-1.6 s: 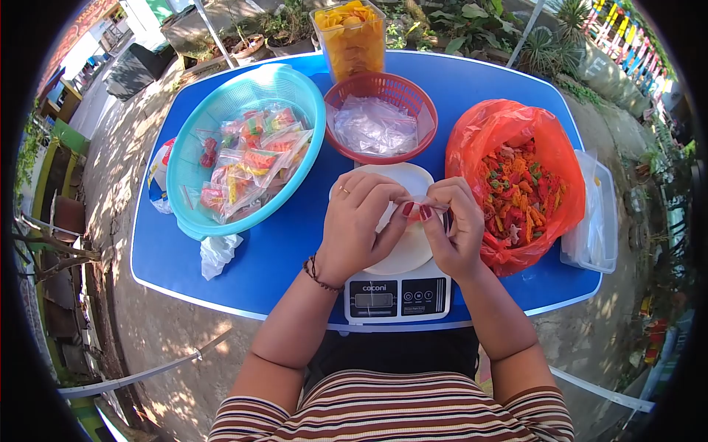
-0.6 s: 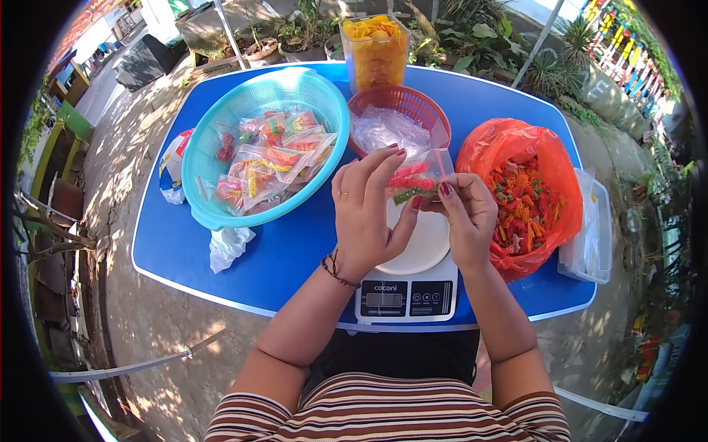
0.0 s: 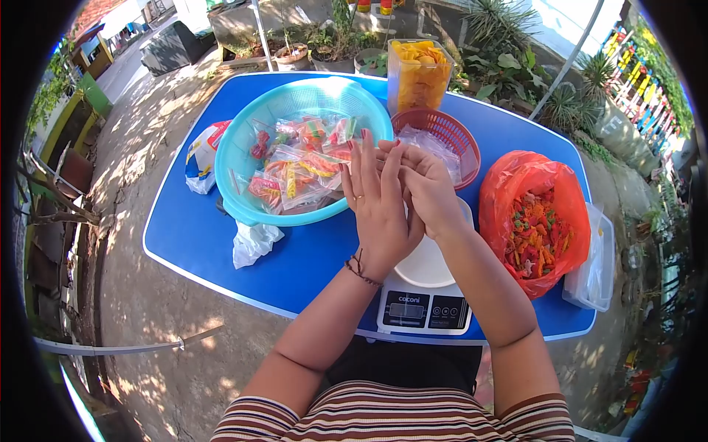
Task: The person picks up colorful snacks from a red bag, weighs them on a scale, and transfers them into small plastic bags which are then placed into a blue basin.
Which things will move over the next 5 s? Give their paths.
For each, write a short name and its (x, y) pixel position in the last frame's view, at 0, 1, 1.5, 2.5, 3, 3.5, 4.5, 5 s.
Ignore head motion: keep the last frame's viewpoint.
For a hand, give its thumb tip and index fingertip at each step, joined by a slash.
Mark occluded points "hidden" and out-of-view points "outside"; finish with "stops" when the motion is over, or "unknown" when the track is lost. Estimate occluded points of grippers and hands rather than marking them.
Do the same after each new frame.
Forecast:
orange snack stick: hidden hidden hidden hidden hidden hidden (537, 221) (498, 229)
left hand: (415, 193)/(397, 143) (510, 300)/(526, 278) (528, 259)/(529, 246) (514, 231)/(528, 222) (523, 242)/(522, 230) (519, 242)/(526, 226) (534, 217)/(536, 210) (492, 223)/(497, 213)
right hand: (387, 162)/(378, 146) (567, 270)/(567, 260) (551, 231)/(555, 212) (549, 235)/(552, 223) (554, 233)/(557, 216) (541, 237)/(541, 226) (541, 241)/(540, 221) (507, 248)/(514, 245)

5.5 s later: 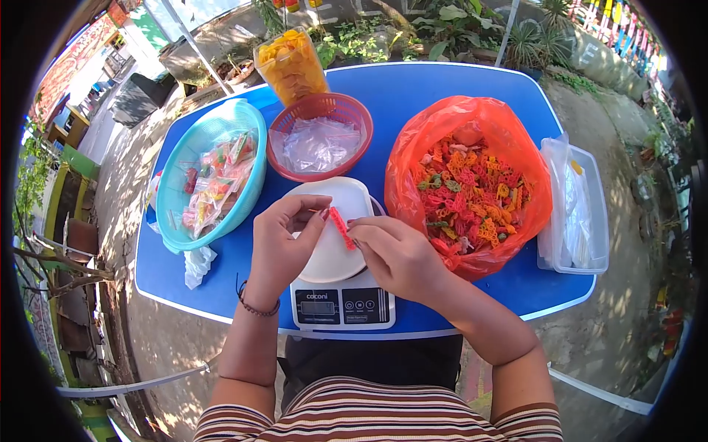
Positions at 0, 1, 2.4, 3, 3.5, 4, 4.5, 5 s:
orange snack stick: (345, 211) (274, 221) (302, 216) stops
curved green snack: hidden (398, 216) (325, 252) stops
small empty clear zip bag: hidden hidden hidden hidden (303, 156) (288, 133) (284, 201) (293, 201)
left hand: (321, 213)/(326, 199) (338, 220)/(354, 201) (295, 211)/(295, 198) (298, 217)/(290, 180) (245, 183)/(271, 142) (249, 181)/(283, 155) (271, 176)/(296, 163) (278, 182)/(301, 170)
right hand: (361, 243)/(353, 230) (411, 218)/(412, 210) (365, 221)/(359, 212) (351, 232)/(343, 223) (316, 188)/(310, 157) (299, 186)/(295, 139) (339, 241)/(323, 225) (335, 255)/(320, 237)

